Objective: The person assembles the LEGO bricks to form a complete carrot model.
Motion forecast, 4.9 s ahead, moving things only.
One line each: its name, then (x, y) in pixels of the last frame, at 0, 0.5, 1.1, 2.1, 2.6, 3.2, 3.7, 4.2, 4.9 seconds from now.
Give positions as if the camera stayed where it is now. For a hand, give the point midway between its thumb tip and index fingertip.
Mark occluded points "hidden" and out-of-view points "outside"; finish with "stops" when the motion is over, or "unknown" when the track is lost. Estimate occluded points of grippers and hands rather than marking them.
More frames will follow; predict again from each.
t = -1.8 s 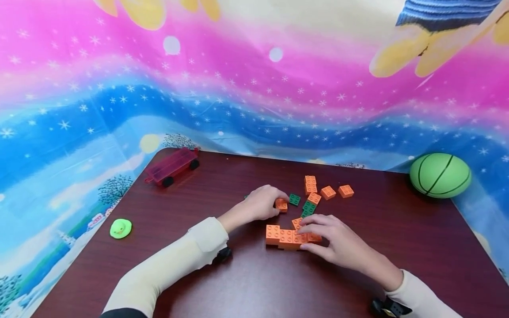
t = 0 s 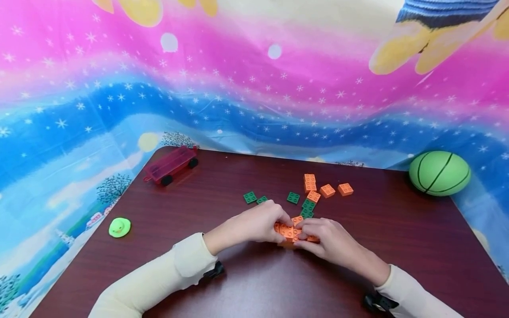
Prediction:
orange square LEGO brick: (327, 191) (327, 191) (326, 191) (327, 192) (313, 211) (300, 227) (299, 229) stops
right hand: (295, 245) (294, 244) (323, 190) (323, 195) (310, 218) (297, 236) (297, 239) stops

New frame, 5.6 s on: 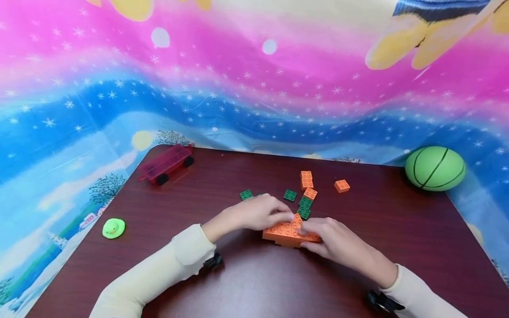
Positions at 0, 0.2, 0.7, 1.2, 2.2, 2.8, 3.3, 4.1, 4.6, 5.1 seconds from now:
orange square LEGO brick: (296, 218) (296, 219) (270, 215) (262, 218) (274, 218) (277, 220) (278, 219) (278, 221) stops
left hand: (287, 222) (281, 213) (263, 218) (257, 223) (275, 223) (278, 225) (279, 225) (279, 224) (276, 235) (277, 229)
right hand: (297, 244) (298, 244) (298, 243) (297, 240) (297, 238) (297, 238) (297, 238) (297, 239) (307, 212) (338, 189)

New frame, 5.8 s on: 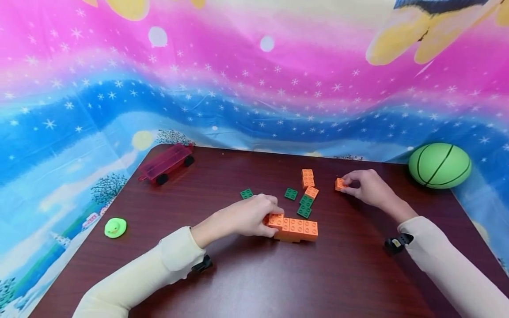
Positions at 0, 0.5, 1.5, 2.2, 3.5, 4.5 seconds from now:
orange square LEGO brick: (340, 185) (305, 209) (290, 220) stops
right hand: (337, 189) (304, 219) (287, 230) (287, 231) (291, 233) (308, 195)

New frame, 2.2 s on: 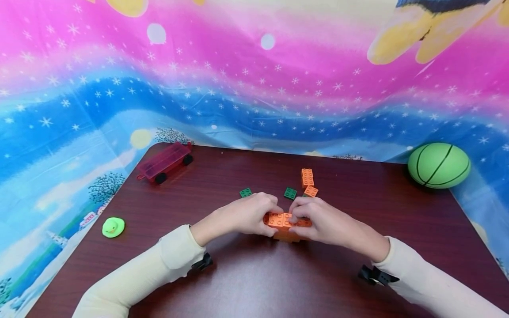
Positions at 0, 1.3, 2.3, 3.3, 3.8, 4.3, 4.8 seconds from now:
orange square LEGO brick: (311, 191) (311, 191) (310, 191) (317, 192) (308, 216) (305, 221) (304, 221)
left hand: (277, 225) (283, 223) stops
right hand: (287, 231) (291, 233) (308, 195) (312, 197) (303, 222) (301, 230) (301, 231)

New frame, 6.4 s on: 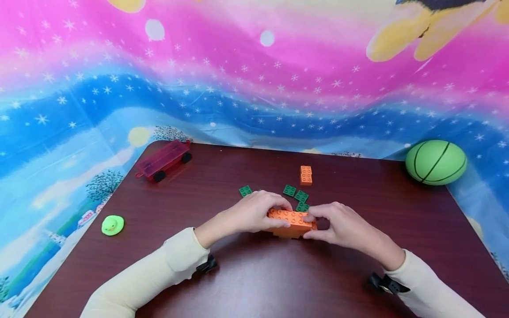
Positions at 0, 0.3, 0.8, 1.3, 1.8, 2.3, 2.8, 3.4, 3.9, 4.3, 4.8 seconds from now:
orange square LEGO brick: (306, 178) (306, 178) (306, 178) (306, 178) (306, 181) (286, 182) (288, 177) (283, 213) stops
left hand: (287, 218) (287, 219) (287, 220) (288, 192) (295, 181) (281, 187) (287, 179) (283, 214) (282, 216) stops

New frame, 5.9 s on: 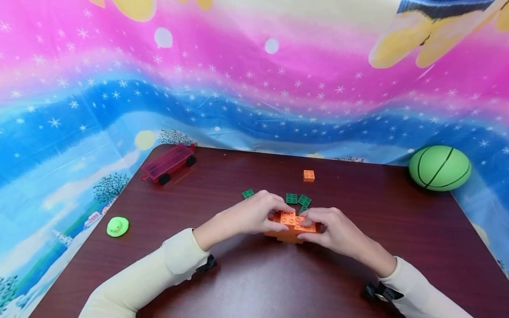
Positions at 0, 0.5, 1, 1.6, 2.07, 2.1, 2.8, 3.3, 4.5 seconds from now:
orange square LEGO brick: (309, 176) (309, 176) (309, 176) (307, 176) (307, 176) (308, 176) (308, 177) (312, 199) (302, 218)
right hand: (298, 235) (297, 235) (297, 218) (304, 178) (304, 178) (304, 178) (304, 183) (309, 207) (299, 229)

